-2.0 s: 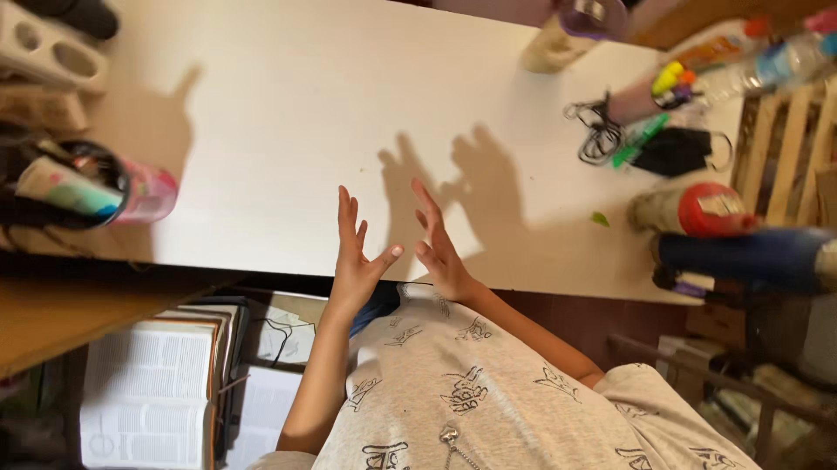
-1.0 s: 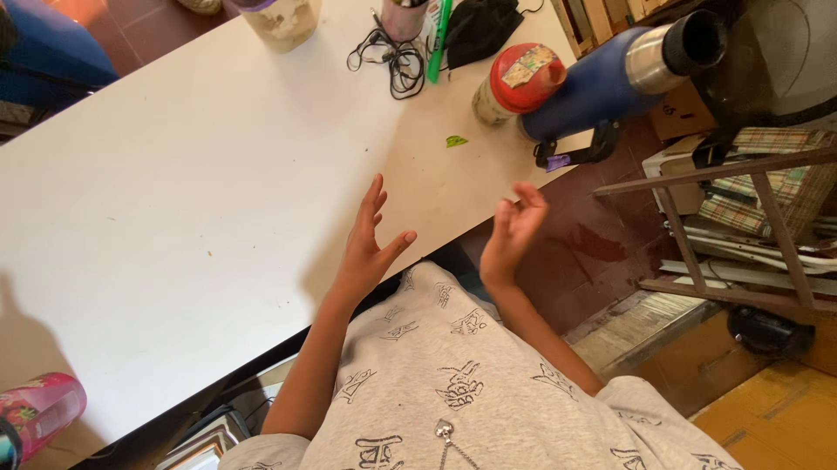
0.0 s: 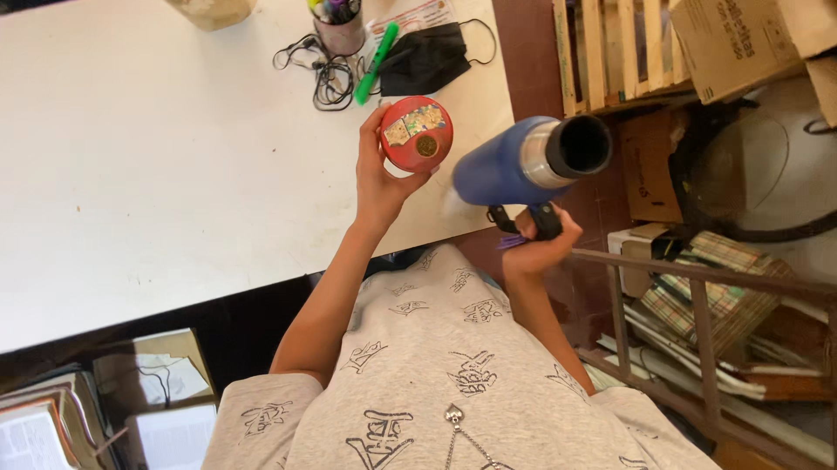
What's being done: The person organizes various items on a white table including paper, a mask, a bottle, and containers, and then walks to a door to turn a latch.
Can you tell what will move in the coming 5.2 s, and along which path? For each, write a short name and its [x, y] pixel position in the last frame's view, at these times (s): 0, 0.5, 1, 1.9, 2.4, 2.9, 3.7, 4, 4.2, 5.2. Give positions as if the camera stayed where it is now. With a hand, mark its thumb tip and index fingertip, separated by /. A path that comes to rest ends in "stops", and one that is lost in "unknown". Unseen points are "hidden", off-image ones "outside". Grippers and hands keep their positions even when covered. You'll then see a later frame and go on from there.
blue thermos with handle: [526, 161] [506, 154] [278, 159] outside outside stops
yerba canister with red lid: [416, 136] [299, 223] [90, 333] outside outside stops
black face mask: [424, 59] [424, 59] [424, 59] [424, 59] [424, 59] [424, 59] [424, 59] [424, 59] [424, 59] [376, 170]
left hand: [437, 167]/[383, 103] [338, 239]/[254, 214] [139, 322]/[33, 353] outside outside [62, 301]/[85, 304] [255, 209]/[264, 226] [278, 207]/[288, 221] [299, 213]/[307, 226] [286, 213]/[298, 217]
right hand: [565, 210]/[528, 224] [534, 179]/[527, 190] [314, 163]/[325, 188] outside outside [205, 220]/[204, 209] [369, 168]/[372, 164] [399, 133]/[400, 129] [437, 81]/[432, 61] [398, 152]/[386, 151]

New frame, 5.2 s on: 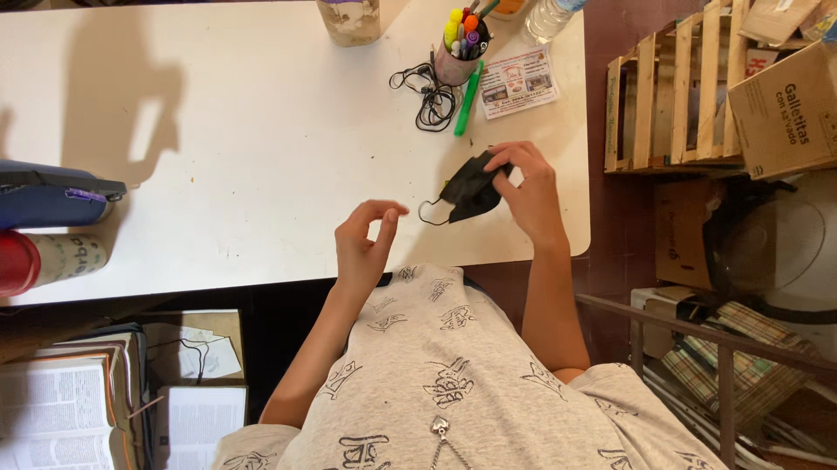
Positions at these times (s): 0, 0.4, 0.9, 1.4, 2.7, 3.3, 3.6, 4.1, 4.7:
black face mask: [473, 187] [439, 233] [449, 193] [428, 198] [505, 258] [549, 239] [659, 228] [798, 181] [834, 27]
left hand: [397, 211]/[405, 216] [432, 210]/[430, 204] [432, 201]/[425, 196] [415, 209]/[403, 193] [519, 227]/[530, 224] [565, 222]/[563, 215] [671, 209]/[669, 205] [791, 190]/[785, 177] [796, 42]/outside
right hand: [497, 175]/[489, 171] [449, 205]/[446, 186] [471, 204]/[478, 179] [454, 219]/[452, 197] [508, 235]/[530, 208] [572, 238]/[580, 232] [661, 242]/[670, 233] [826, 215]/outside outside/[831, 1]

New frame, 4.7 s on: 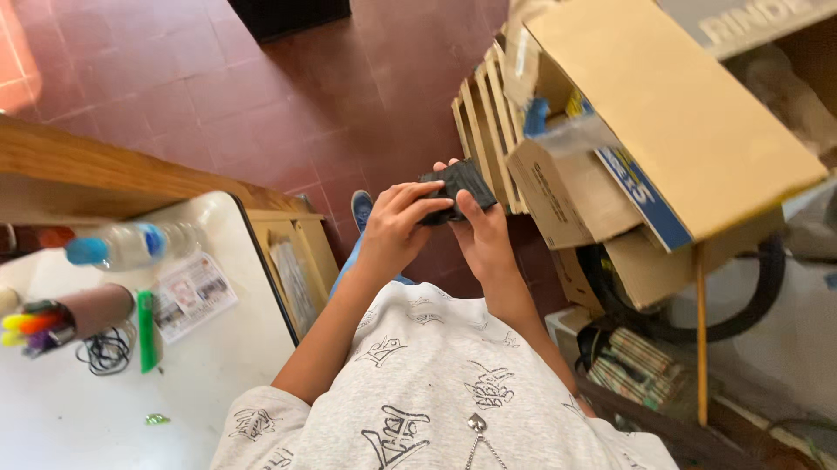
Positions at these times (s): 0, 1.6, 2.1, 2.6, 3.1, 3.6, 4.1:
black face mask: [458, 191] outside outside outside hidden hidden hidden
clear water bottle with blue cap: [135, 244] [135, 244] [135, 244] [135, 244] [135, 244] [153, 257] [186, 145]
left hand: [425, 215]/[445, 199] outside outside outside [228, 117]/[214, 120] [158, 232]/[149, 288] [195, 107]/[159, 158]
right hand: [456, 188]/[448, 162] outside outside outside [173, 12]/[203, 1] [241, 169]/[255, 151] [226, 150]/[179, 159]

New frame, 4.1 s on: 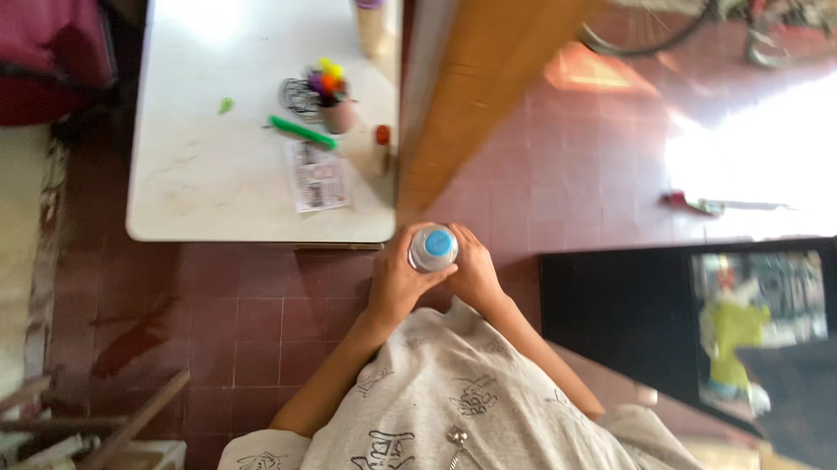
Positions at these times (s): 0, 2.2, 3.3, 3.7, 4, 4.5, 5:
tall container with purple lid: [373, 26] [373, 26] [393, 9] [442, 63] [436, 81] [402, 29] outside
pink cup of markers: [332, 99] [332, 99] [332, 99] [332, 99] [343, 107] outside outside
left hand: [460, 269]/[431, 225] [568, 97]/[567, 85] [414, 10]/[381, 13] [458, 46]/[426, 70] [453, 65]/[420, 87] [422, 20]/[383, 35] outside
right hand: [430, 263]/[433, 228] outside outside [394, 44]/[359, 31] [372, 122]/[312, 98] outside outside

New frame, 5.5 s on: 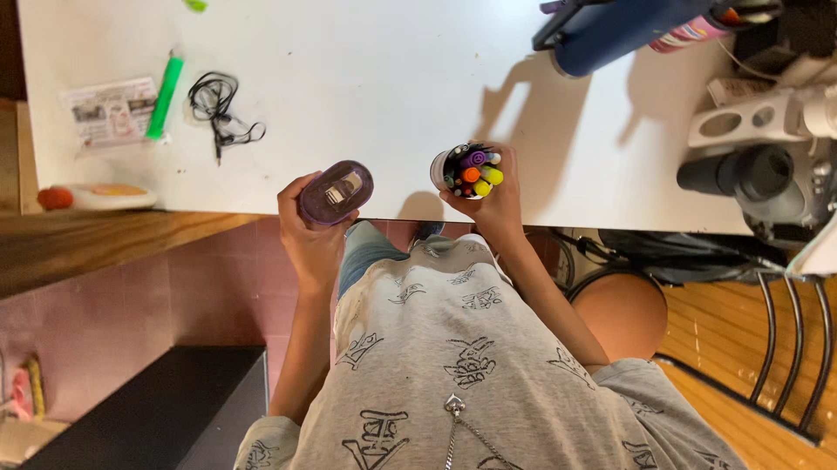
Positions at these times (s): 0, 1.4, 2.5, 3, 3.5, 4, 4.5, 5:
tall container with purple lid: [335, 195] outside outside outside outside outside hidden hidden
pink cup of markers: [467, 172] outside outside outside outside outside outside hidden
left hand: [366, 207]/[311, 179] outside outside outside outside outside outside outside
right hand: [438, 199]/[479, 152] outside outside outside outside outside outside outside

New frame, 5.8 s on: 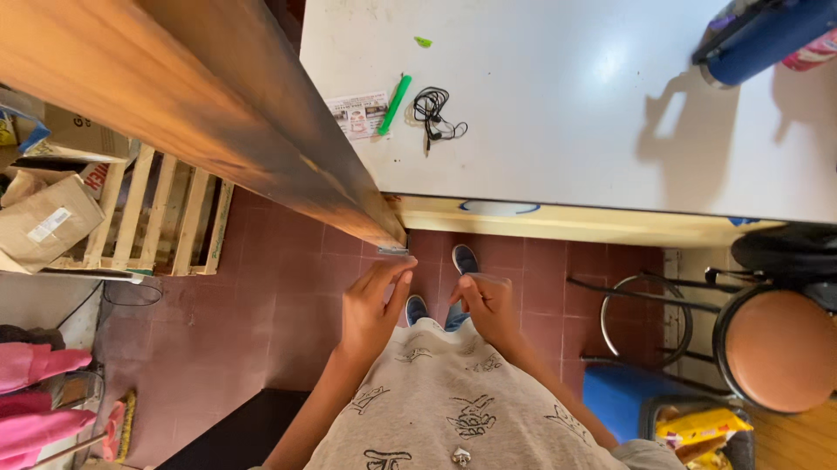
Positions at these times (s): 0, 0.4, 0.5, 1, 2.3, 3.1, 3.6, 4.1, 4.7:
white glue bottle with orange cap: hidden [352, 163] [352, 163] [352, 163] [344, 150] [429, 196] [406, 277] outside outside
green highlighter pen: [394, 104] [394, 104] [394, 104] [394, 104] [394, 104] [385, 123] [401, 84] [359, 344] outside
left hand: [408, 272]/[417, 262] [442, 200]/[448, 194] [451, 191]/[458, 186] [473, 179]/[480, 175] [449, 198]/[451, 199] [448, 212]/[421, 208] [427, 279]/[400, 283] outside outside
right hand: [468, 270]/[453, 299] [468, 195]/[478, 224] [480, 181]/[487, 212] [498, 169]/[516, 194] [353, 173]/[334, 143] [420, 135]/[394, 120] [407, 112]/[398, 100] [375, 393]/[364, 383] outside

